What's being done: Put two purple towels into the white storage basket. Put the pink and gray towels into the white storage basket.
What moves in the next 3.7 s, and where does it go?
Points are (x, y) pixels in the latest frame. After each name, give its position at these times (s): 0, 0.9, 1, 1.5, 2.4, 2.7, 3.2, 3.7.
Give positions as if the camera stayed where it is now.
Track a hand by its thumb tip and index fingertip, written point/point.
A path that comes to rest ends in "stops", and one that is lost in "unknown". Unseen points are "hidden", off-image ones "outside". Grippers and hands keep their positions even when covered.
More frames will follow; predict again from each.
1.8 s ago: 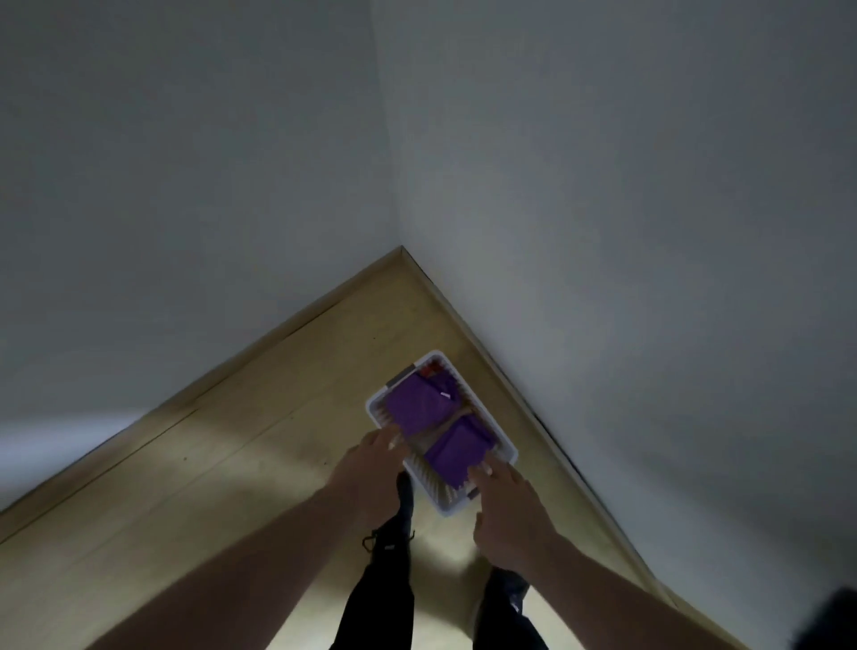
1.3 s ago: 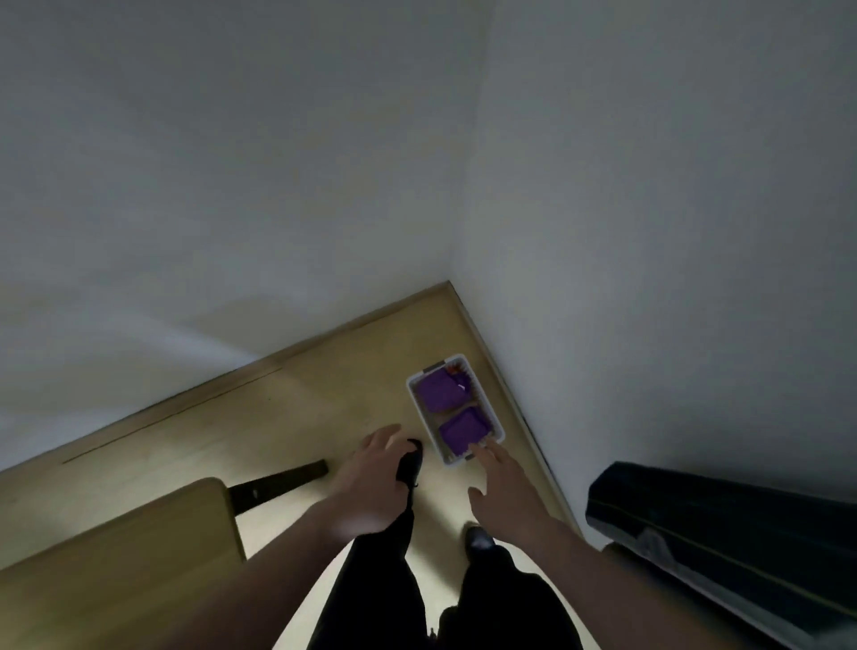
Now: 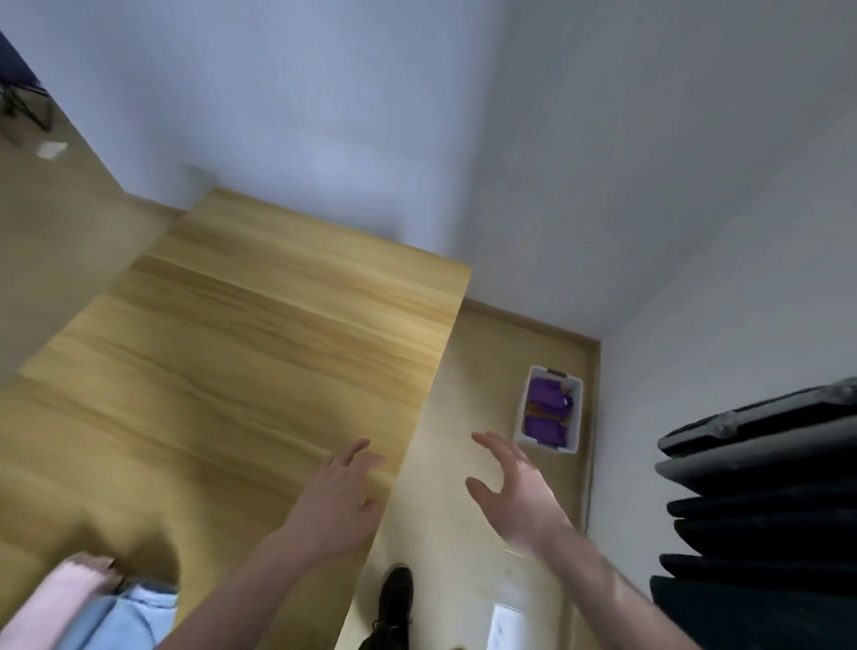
pink towel: (56, 603) (56, 603) (56, 603) (56, 603) (69, 636) (51, 643) outside outside
gray towel: (127, 622) (127, 622) (127, 622) (127, 622) outside outside outside outside
left hand: (371, 498)/(385, 458) outside outside outside outside outside outside outside
right hand: (474, 478)/(475, 433) outside outside outside outside outside outside outside

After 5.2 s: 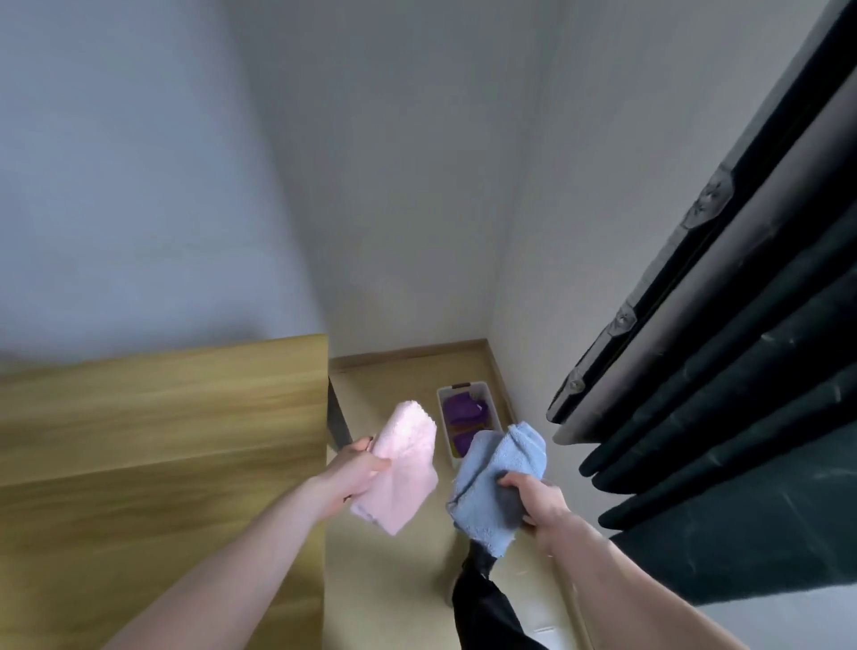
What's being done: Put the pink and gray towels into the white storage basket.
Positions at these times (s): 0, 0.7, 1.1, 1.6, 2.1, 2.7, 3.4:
pink towel: (400, 468) (453, 352) (464, 360) (469, 398) (469, 406) (469, 396) (469, 396)
gray towel: (494, 487) (505, 393) (496, 391) (477, 426) (470, 436) (475, 423) (475, 423)
left hand: (390, 466)/(394, 450) (450, 338)/(453, 342) (461, 350)/(465, 350) (463, 387)/(465, 388) (457, 399)/(460, 392) (453, 413)/(470, 401) (453, 399)/(466, 393)
right hand: (500, 481)/(510, 484) (508, 390)/(511, 399) (497, 393)/(501, 394) (476, 428)/(479, 430) (471, 444)/(471, 443) (470, 441)/(475, 426) (478, 432)/(479, 420)

